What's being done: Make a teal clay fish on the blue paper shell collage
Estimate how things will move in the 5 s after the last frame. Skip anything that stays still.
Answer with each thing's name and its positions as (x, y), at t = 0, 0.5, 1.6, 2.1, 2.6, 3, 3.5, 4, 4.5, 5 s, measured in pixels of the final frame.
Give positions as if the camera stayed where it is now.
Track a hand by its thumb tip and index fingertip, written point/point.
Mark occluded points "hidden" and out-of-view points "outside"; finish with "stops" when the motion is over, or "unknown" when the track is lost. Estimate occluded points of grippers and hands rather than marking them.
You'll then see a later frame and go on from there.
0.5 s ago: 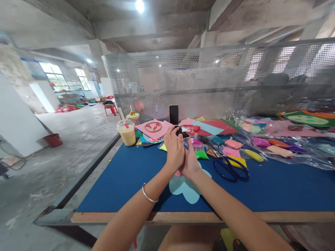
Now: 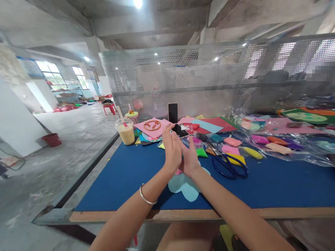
teal clay piece: hidden (181, 156) (198, 145) (197, 147) (189, 138) (178, 141) (157, 163) stops
right hand: (189, 135)/(173, 134) (192, 135)/(173, 132) (216, 127)/(197, 118) (215, 126)/(195, 118) (187, 144)/(187, 141) (195, 139)/(190, 139) (196, 142)/(191, 145) (201, 147)/(196, 151) (201, 151)/(196, 155) (202, 152)/(198, 157)

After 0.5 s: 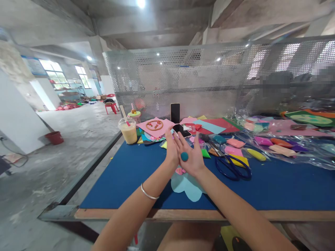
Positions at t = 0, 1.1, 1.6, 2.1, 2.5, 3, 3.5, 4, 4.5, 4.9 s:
teal clay piece: (184, 156) (201, 145) (200, 147) (192, 138) (181, 141) (160, 163) stops
right hand: (196, 135)/(177, 132) (220, 127)/(201, 118) (219, 126)/(199, 118) (191, 144)/(191, 141) (199, 139)/(193, 139) (200, 142)/(194, 145) (204, 147)/(199, 151) (204, 151)/(199, 155) (205, 152)/(200, 157) (204, 152)/(201, 158)

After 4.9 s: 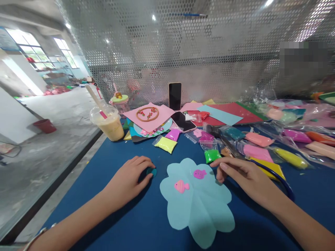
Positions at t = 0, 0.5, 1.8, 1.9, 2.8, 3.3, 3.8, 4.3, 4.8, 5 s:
teal clay piece: (152, 172) (152, 173) (213, 188) (214, 188) (209, 186) (209, 190) stops
left hand: (151, 173)/(156, 171) (155, 170)/(155, 172) (221, 189)/(217, 184) (221, 185)/(217, 182) (196, 184)/(206, 183) (204, 193)/(210, 185) (207, 194)/(210, 187) (208, 201)/(210, 182) (228, 240)/(213, 193) (224, 236)/(210, 188)
right hand: (219, 163)/(211, 168) (219, 163)/(211, 168) (215, 200)/(217, 199) (217, 199)/(219, 200) (215, 187)/(216, 193) (213, 188)/(219, 196) (219, 198)/(215, 191) (224, 199)/(210, 183) (224, 216)/(210, 188) (223, 218)/(210, 187)

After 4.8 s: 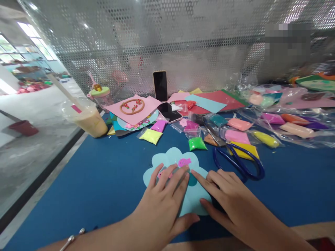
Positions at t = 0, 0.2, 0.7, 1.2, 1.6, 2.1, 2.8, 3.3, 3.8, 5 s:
small bag of teal clay: (218, 120) (218, 120) (218, 120) (218, 120) (218, 120) (218, 120) (218, 120) (218, 119) (198, 123) (193, 134)
left hand: (202, 220)/(192, 179) (199, 217)/(190, 175) (196, 218)/(188, 178) (199, 225)/(188, 182) (197, 218)/(190, 184) (210, 232)/(199, 185) outside/(207, 185) (210, 229)/(205, 174) (191, 121)/(190, 123) (188, 193)/(193, 183)
right hand: (203, 199)/(191, 175) (201, 200)/(190, 174) (199, 199)/(190, 174) (201, 205)/(192, 177) (201, 206)/(193, 178) (203, 204)/(195, 179) (218, 165)/(205, 155) (215, 121)/(216, 113) (200, 132)/(193, 114) (203, 131)/(208, 137)

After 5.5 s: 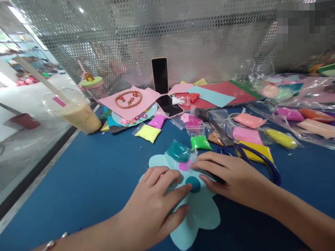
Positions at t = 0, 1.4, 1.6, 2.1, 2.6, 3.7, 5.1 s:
left hand: (187, 204)/(194, 189) (185, 197)/(192, 183) (185, 198)/(191, 186) (184, 197)/(192, 186) (186, 200)/(193, 189) (182, 193)/(190, 182) (193, 213)/(196, 181)
right hand: (206, 175)/(192, 171) (199, 181)/(185, 165) (199, 182)/(186, 165) (202, 180)/(186, 165) (206, 179)/(186, 167) (206, 182)/(188, 171) (202, 172)/(191, 167)

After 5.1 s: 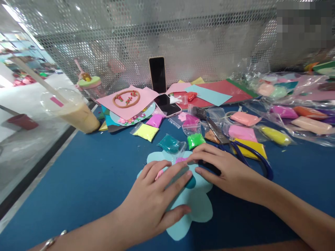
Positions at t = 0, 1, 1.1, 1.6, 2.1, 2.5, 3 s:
small bag of teal clay: (170, 144) (158, 139) (158, 138) (162, 132) stops
left hand: (188, 208)/(192, 178) (153, 159)/(162, 148) (153, 158)/(162, 149) (161, 167)/(175, 162) (162, 165)/(171, 160) (161, 167)/(170, 166) (161, 167)/(173, 163)
right hand: (198, 169)/(187, 165) (179, 146)/(159, 140) (179, 146)/(158, 139) (172, 135)/(167, 130) (174, 137)/(170, 131) stops

